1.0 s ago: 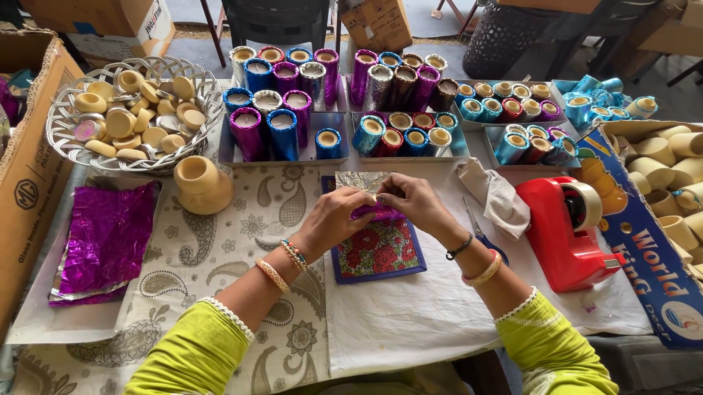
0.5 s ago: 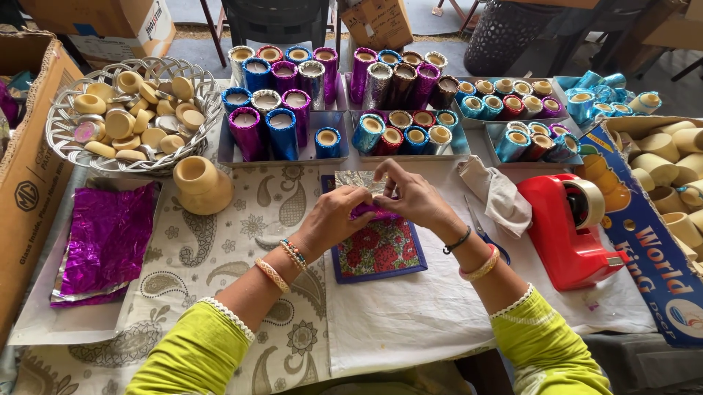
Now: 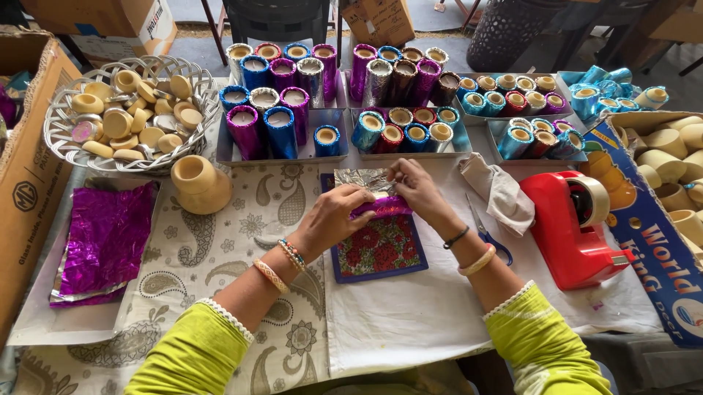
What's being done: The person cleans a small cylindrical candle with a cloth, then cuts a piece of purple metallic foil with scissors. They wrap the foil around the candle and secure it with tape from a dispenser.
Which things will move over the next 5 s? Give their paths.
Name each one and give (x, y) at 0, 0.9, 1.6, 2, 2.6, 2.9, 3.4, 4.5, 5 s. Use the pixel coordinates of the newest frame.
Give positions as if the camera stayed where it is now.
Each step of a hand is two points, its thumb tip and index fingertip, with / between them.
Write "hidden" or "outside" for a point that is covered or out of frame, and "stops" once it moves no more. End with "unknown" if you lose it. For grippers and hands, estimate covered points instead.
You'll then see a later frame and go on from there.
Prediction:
candle in purple metallic foil: (373, 203) (368, 207) (367, 205) (372, 199) (379, 193) (379, 194) (375, 192) stops
left hand: (373, 214)/(372, 198) (350, 171)/(350, 166) (357, 175)/(353, 169) (373, 186)/(375, 171) (374, 191)/(380, 178) (373, 190)/(379, 180) (368, 194)/(379, 184) (365, 200)/(372, 182) (364, 200)/(370, 189)
right hand: (392, 185)/(389, 179) (379, 216)/(373, 196) (376, 212)/(374, 192) (374, 209)/(387, 176) (376, 204)/(382, 163) (375, 198)/(380, 178) (379, 196)/(383, 186) (386, 199)/(380, 188) (386, 205)/(391, 190)

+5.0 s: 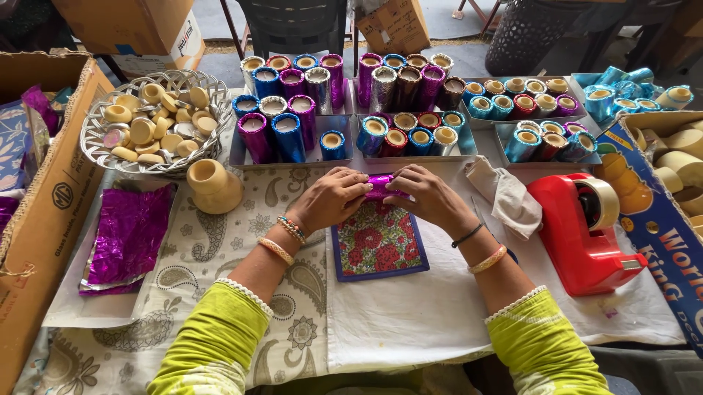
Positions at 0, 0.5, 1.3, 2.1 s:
piece of clear tape: hidden hidden (620, 234) (642, 276)
right hand: (385, 203)/(391, 188) (534, 195)/(542, 199) (637, 246)/(630, 246) (640, 274)/(648, 274)

